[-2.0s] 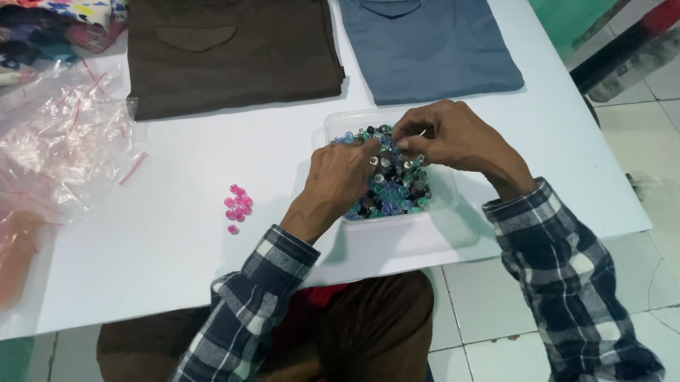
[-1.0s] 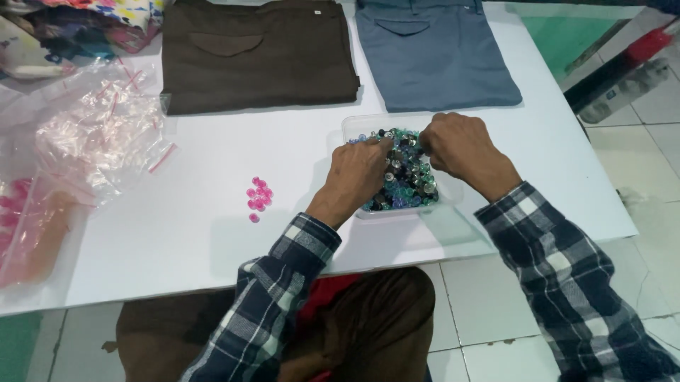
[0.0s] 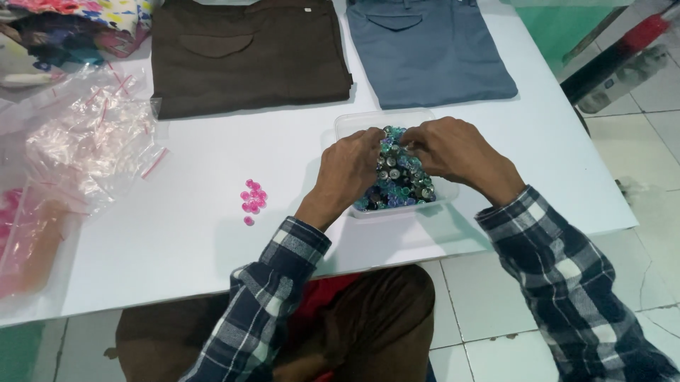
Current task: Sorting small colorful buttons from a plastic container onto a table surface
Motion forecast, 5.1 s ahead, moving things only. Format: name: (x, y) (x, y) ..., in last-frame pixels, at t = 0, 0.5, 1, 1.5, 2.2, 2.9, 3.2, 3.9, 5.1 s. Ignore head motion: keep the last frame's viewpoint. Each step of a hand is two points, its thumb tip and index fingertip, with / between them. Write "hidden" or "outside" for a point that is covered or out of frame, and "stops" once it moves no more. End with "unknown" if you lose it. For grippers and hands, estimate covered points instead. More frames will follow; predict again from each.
pink button: hidden hidden hidden hidden (402, 152) (341, 160) (259, 196) (248, 218) hidden
left hand: (373, 152)/(384, 138) (368, 154)/(380, 148) (367, 159)/(382, 150) (378, 149)/(386, 136) (395, 153)/(396, 135) (337, 158)/(336, 129) (255, 203)/(256, 189) (241, 227)/(241, 215) (256, 228)/(238, 195)
right hand: (416, 151)/(407, 145) (418, 146)/(418, 148) (409, 147)/(414, 150) (408, 154)/(408, 150) (398, 157)/(396, 141) (341, 170)/(336, 140) (268, 206)/(264, 194) (257, 217)/(250, 206) (250, 202)/(243, 189)

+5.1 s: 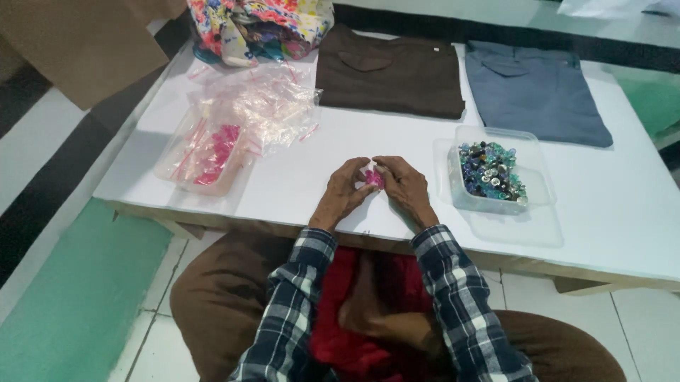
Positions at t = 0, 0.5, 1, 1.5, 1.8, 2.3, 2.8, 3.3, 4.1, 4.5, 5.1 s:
left hand: (377, 189)/(370, 161) (376, 188)/(368, 157) (377, 189)/(374, 163) (375, 188)/(375, 162) (376, 189)/(375, 163) (373, 184)/(378, 161) (371, 185)/(377, 165) (372, 185)/(380, 167) (349, 165)/(352, 152) (317, 150)/(316, 138) (318, 142)/(319, 131)
right hand: (378, 168)/(374, 158) (381, 159)/(378, 152) (385, 159)/(375, 162) (383, 160)/(373, 160) (383, 162)/(374, 160) (379, 177)/(375, 163) (378, 189)/(378, 160) (376, 182)/(376, 163) (380, 180)/(382, 157) (356, 143)/(355, 131) (335, 133)/(330, 122)

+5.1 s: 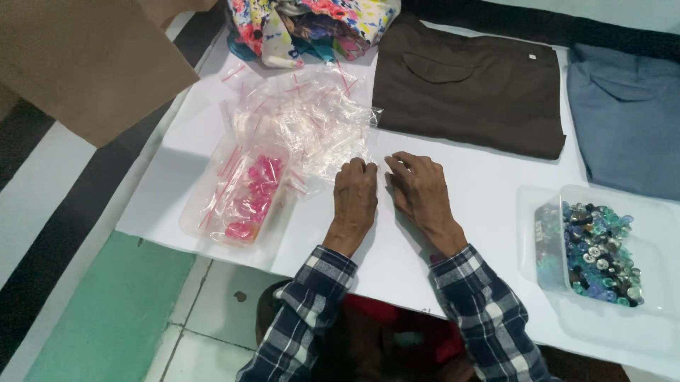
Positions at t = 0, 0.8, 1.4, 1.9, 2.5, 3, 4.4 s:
small clear zip bag: (367, 155) (410, 164) (459, 204) (467, 193) (461, 183) (458, 190) (456, 193)
left hand: (369, 180)/(371, 169) (387, 160)/(394, 158) (441, 195)/(436, 186) (454, 192)/(446, 186) (453, 197)/(453, 189) (458, 196)/(455, 195) (463, 198)/(456, 204)
right hand: (392, 176)/(386, 162) (422, 165)/(429, 148) (490, 202)/(486, 191) (491, 196)/(515, 177) (481, 197)/(471, 191) (459, 211)/(465, 171) (455, 210)/(454, 192)

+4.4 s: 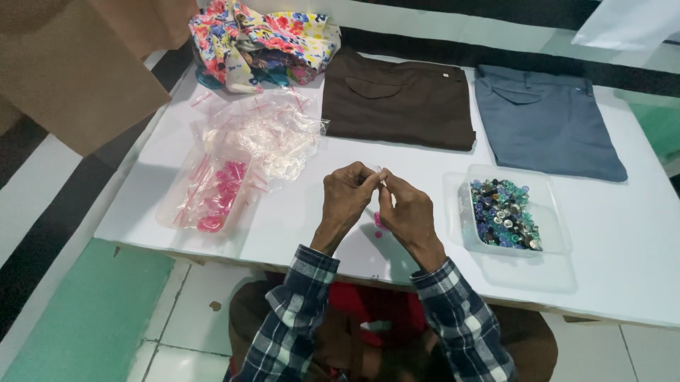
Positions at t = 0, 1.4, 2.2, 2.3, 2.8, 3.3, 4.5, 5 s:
small clear zip bag: (380, 172) (389, 169) (377, 169) (376, 172) (388, 176) (385, 181) (376, 173) (361, 186)
left hand: (385, 175)/(381, 181) (374, 180)/(381, 173) (370, 178)/(364, 161) (352, 159)/(338, 151) (377, 163)/(367, 155) (379, 185)/(384, 180) (365, 180)/(367, 179) (344, 180)/(351, 180)
right hand: (382, 186)/(380, 172) (385, 183)/(404, 159) (397, 172)/(390, 167) (397, 174)/(392, 168) (406, 184)/(403, 187) (394, 182)/(398, 187) (384, 183)/(385, 183) (383, 224)/(387, 211)

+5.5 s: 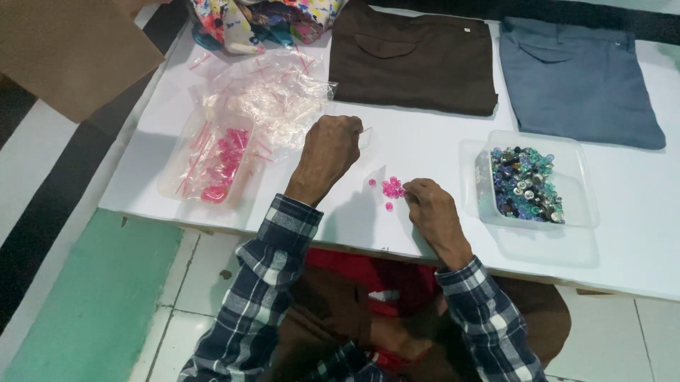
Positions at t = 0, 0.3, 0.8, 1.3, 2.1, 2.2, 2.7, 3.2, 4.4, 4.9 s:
small clear zip bag: (368, 146) (369, 146) (369, 153) (367, 147) (370, 153) (373, 154) (357, 147) (361, 152) (355, 149) (350, 153)
pink button: (403, 190) (401, 155) (369, 136) (370, 149) hidden hidden hidden hidden hidden hidden
pink button: hidden hidden hidden hidden hidden (397, 182) (380, 162) (357, 135) hidden hidden
left hand: (351, 134)/(360, 132) (351, 134)/(360, 136) (360, 141)/(369, 135) (361, 141)/(370, 136) (352, 143)/(358, 146) (357, 144)/(365, 145) (344, 139)/(349, 137) (350, 138)/(356, 140) (341, 133)/(348, 134) (338, 140)/(343, 143)
right hand: (407, 195)/(403, 189) (398, 160)/(403, 149) (370, 142)/(367, 136) (377, 151)/(371, 149) (399, 192)/(393, 180) (401, 191)/(396, 179) (393, 184)/(393, 178) (358, 139)/(356, 129) (395, 172)/(393, 156) (374, 182)/(365, 180)

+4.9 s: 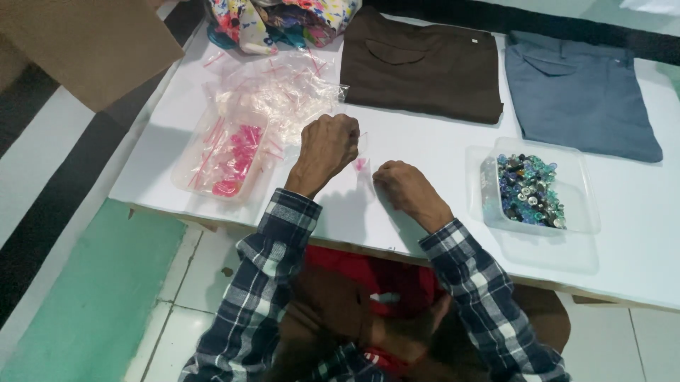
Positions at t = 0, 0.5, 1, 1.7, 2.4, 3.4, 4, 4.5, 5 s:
small clear zip bag: (361, 154) (369, 161) (379, 165) (378, 159) (384, 161) (374, 161) (367, 157) (373, 165) (369, 167)
pink button: hidden hidden hidden (397, 190) (397, 156) hidden hidden hidden hidden
left hand: (350, 140)/(354, 144) (360, 141)/(362, 146) (373, 145)/(372, 140) (366, 142)/(369, 148) (372, 144)/(374, 151) (372, 143)/(366, 145) (360, 139)/(361, 145) (362, 142)/(367, 147) (360, 142)/(368, 150)
right hand: (382, 184)/(373, 181) (377, 150)/(371, 146) (383, 157)/(379, 152) (403, 200)/(397, 184) (397, 160)/(397, 151) (387, 160)/(379, 156) (391, 196)/(380, 187) (378, 149)/(375, 139) (372, 155)/(371, 152)

